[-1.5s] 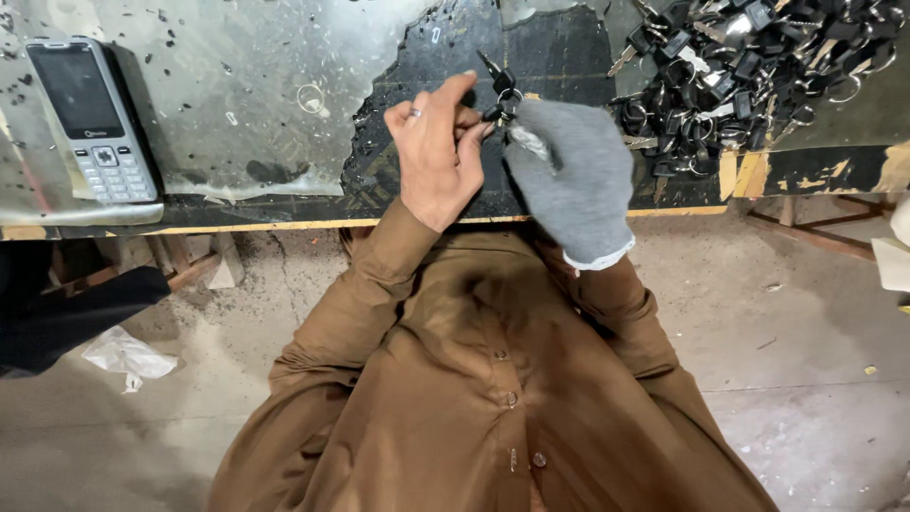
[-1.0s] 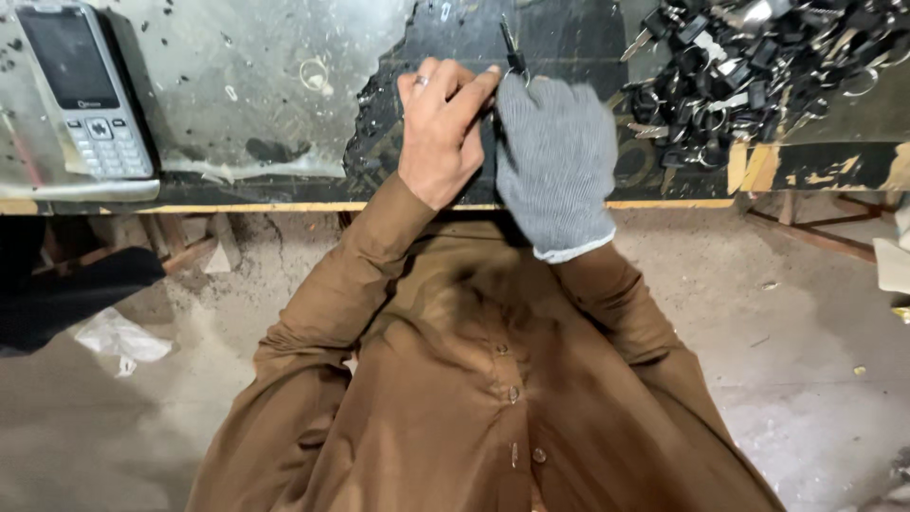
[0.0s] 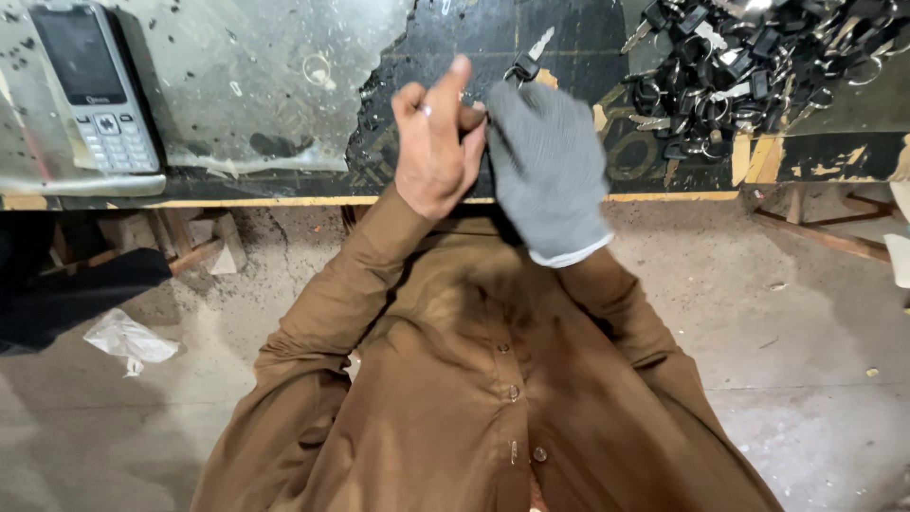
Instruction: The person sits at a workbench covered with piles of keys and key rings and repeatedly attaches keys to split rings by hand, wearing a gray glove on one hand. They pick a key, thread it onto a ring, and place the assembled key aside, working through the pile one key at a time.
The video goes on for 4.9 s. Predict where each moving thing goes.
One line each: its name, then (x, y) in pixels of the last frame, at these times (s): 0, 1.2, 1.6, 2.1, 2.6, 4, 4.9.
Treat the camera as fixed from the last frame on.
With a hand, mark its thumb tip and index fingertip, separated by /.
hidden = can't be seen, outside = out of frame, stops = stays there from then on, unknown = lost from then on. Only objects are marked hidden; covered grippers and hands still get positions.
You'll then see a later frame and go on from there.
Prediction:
tape-wrapped metal hand tool: hidden (611, 168) (574, 198) (537, 121) (538, 108) hidden (519, 150)
black-headed keys on a ring: hidden hidden (542, 193) (512, 78) (505, 67) (474, 93) (500, 65)
left hand: (478, 123)/(460, 69) outside (533, 220)/(565, 198) (484, 113)/(496, 94) (482, 101)/(495, 81) (466, 132)/(469, 88) (485, 104)/(481, 81)
right hand: (502, 120)/(500, 79) (567, 200)/(623, 110) (525, 208)/(543, 164) (524, 130)/(542, 93) (524, 114)/(537, 77) (493, 136)/(495, 100) (518, 148)/(524, 122)

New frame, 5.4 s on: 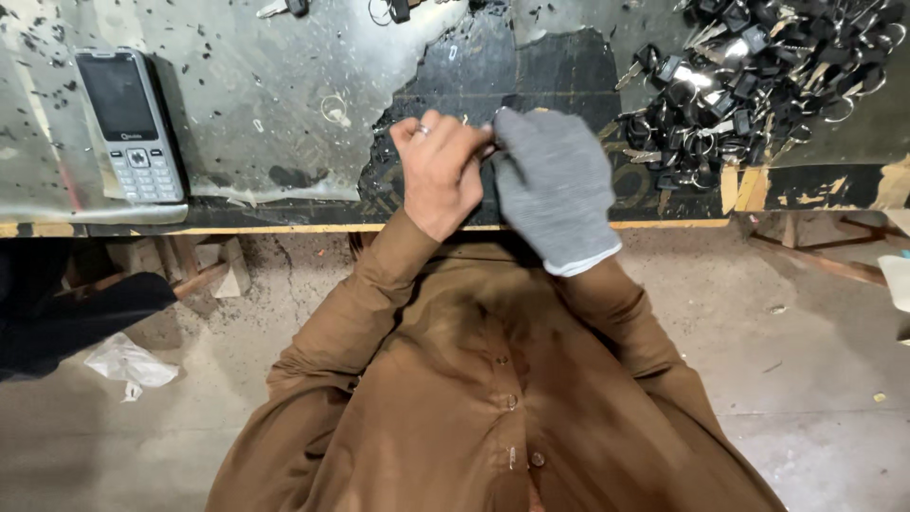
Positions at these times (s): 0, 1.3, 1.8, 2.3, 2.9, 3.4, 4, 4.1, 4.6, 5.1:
tape-wrapped metal hand tool: hidden (569, 188) (584, 179) (639, 182) (590, 204) (541, 168) (536, 153) (532, 154) (513, 161) hidden
black-headed keys on a ring: (492, 135) (544, 162) (559, 149) hidden hidden hidden hidden hidden hidden hidden
black-headed keys on a ring: hidden hidden hidden hidden (567, 211) (519, 120) (506, 111) (504, 103) (494, 91) (490, 100)
left hand: (476, 147)/(485, 135) (528, 149)/(557, 129) (540, 154)/(583, 120) (531, 52)/outside (536, 222)/(563, 212) (494, 148)/(499, 134) (496, 135)/(501, 126) (493, 139)/(498, 131) (467, 129)/(477, 83) (470, 136)/(449, 85)
right hand: (501, 154)/(502, 128) (566, 194)/(574, 151) (571, 187)/(594, 142) (623, 196)/(664, 137) (551, 203)/(578, 155) (531, 175)/(541, 145) (522, 158)/(535, 123) (515, 153)/(515, 131) (512, 176)/(519, 143) (489, 157)/(488, 125)

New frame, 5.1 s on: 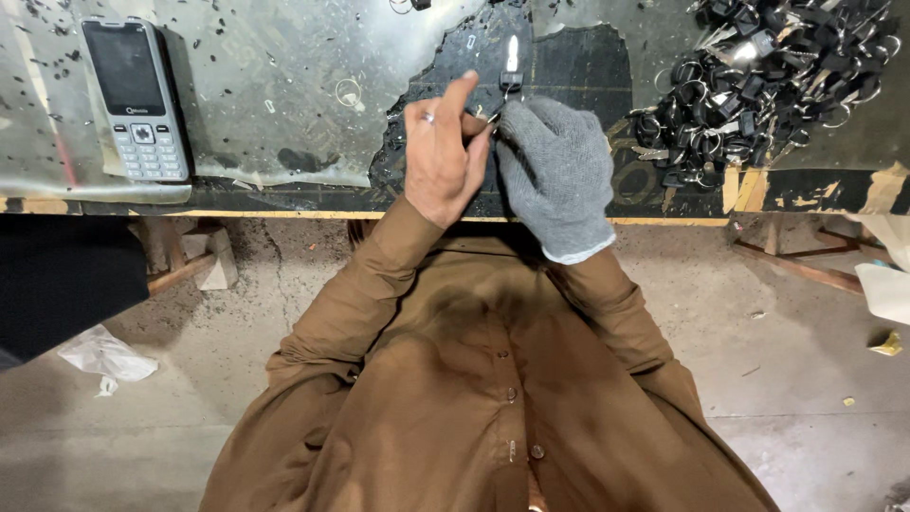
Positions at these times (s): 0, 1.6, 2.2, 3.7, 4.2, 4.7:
tape-wrapped metal hand tool: hidden (610, 195) (550, 157) (579, 189) (554, 152) (539, 134)
black-headed keys on a ring: hidden hidden (530, 95) (543, 192) (535, 93) (538, 95)
left hand: (483, 127)/(469, 74) (593, 29)/(603, 8) (519, 125)/(527, 108) (534, 215)/(525, 192) (516, 119)/(519, 100) (504, 122)/(511, 110)
right hand: (504, 148)/(505, 116) (563, 210)/(611, 156) (550, 169)/(564, 139) (538, 196)/(575, 143) (557, 152)/(569, 122) (534, 137)/(540, 108)

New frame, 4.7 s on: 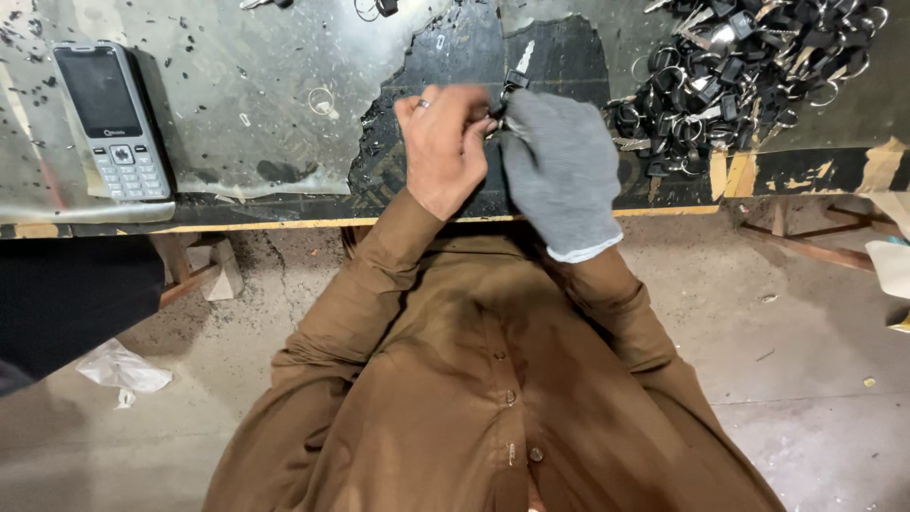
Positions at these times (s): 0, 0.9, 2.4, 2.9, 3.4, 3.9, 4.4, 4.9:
tape-wrapped metal hand tool: (515, 129) hidden (605, 170) (588, 177) (538, 184) (562, 204) (530, 144) (529, 131)
black-headed keys on a ring: (510, 90) (500, 94) hidden outside stops
black-headed keys on a ring: hidden hidden hidden hidden (512, 177) (536, 196) (511, 107) (507, 101)
left hand: (480, 119)/(485, 107) (474, 122)/(463, 74) (499, 38)/outside (545, 128)/(566, 98) (494, 214)/(518, 198) (517, 230)/(542, 210) (479, 134)/(491, 117) (481, 130)/(494, 117)
right hand: (510, 133)/(513, 104) (502, 156)/(506, 123) (615, 161)/(631, 112) (539, 188)/(582, 144) (512, 201)/(526, 133) (523, 193)/(540, 144) (519, 151)/(535, 112) (515, 134)/(533, 99)

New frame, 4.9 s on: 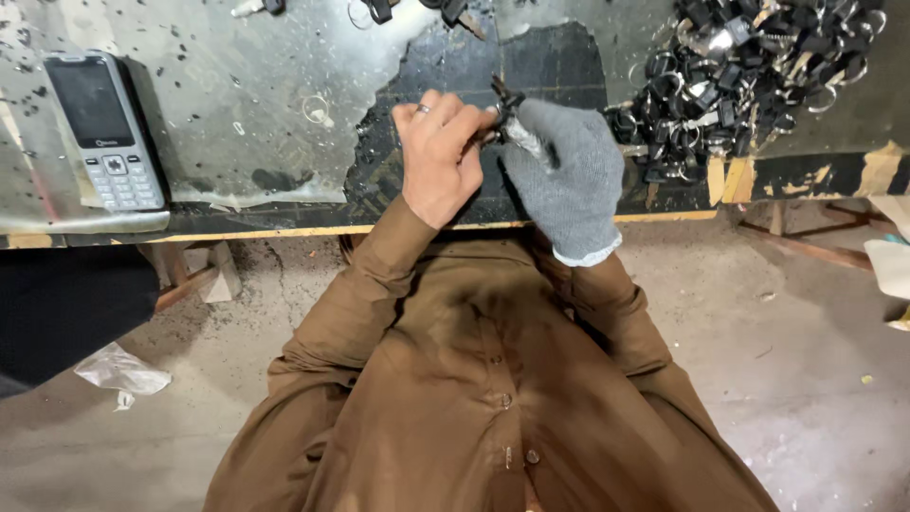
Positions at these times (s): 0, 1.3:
black-headed keys on a ring: (503, 108) (485, 117)
left hand: (477, 136)/(491, 124) (450, 144)/(458, 107)
right hand: (512, 142)/(529, 107) (497, 162)/(499, 131)

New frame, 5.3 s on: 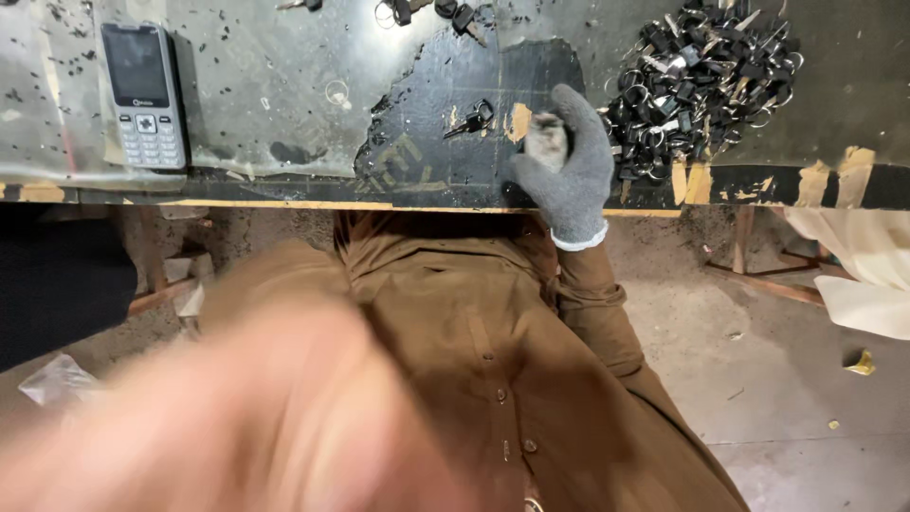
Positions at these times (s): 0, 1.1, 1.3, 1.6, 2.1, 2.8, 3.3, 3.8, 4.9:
tape-wrapped metal hand tool: (546, 142) (510, 165) (513, 162) (522, 156) (499, 175) (592, 196) (570, 204) (529, 187) hidden
black-headed keys on a ring: (473, 119) (476, 115) (480, 114) (491, 107) (471, 116) hidden hidden hidden hidden
black-headed keys on a ring: hidden hidden hidden hidden hidden hidden (528, 107) hidden (497, 115)
right hand: (519, 159)/(565, 94) (498, 170)/(505, 153) (479, 155)/(480, 135) (504, 155)/(511, 131) (487, 177)/(497, 166) (568, 194)/(620, 155) (531, 208)/(561, 172) (495, 189)/(509, 148) (505, 176)/(518, 157)

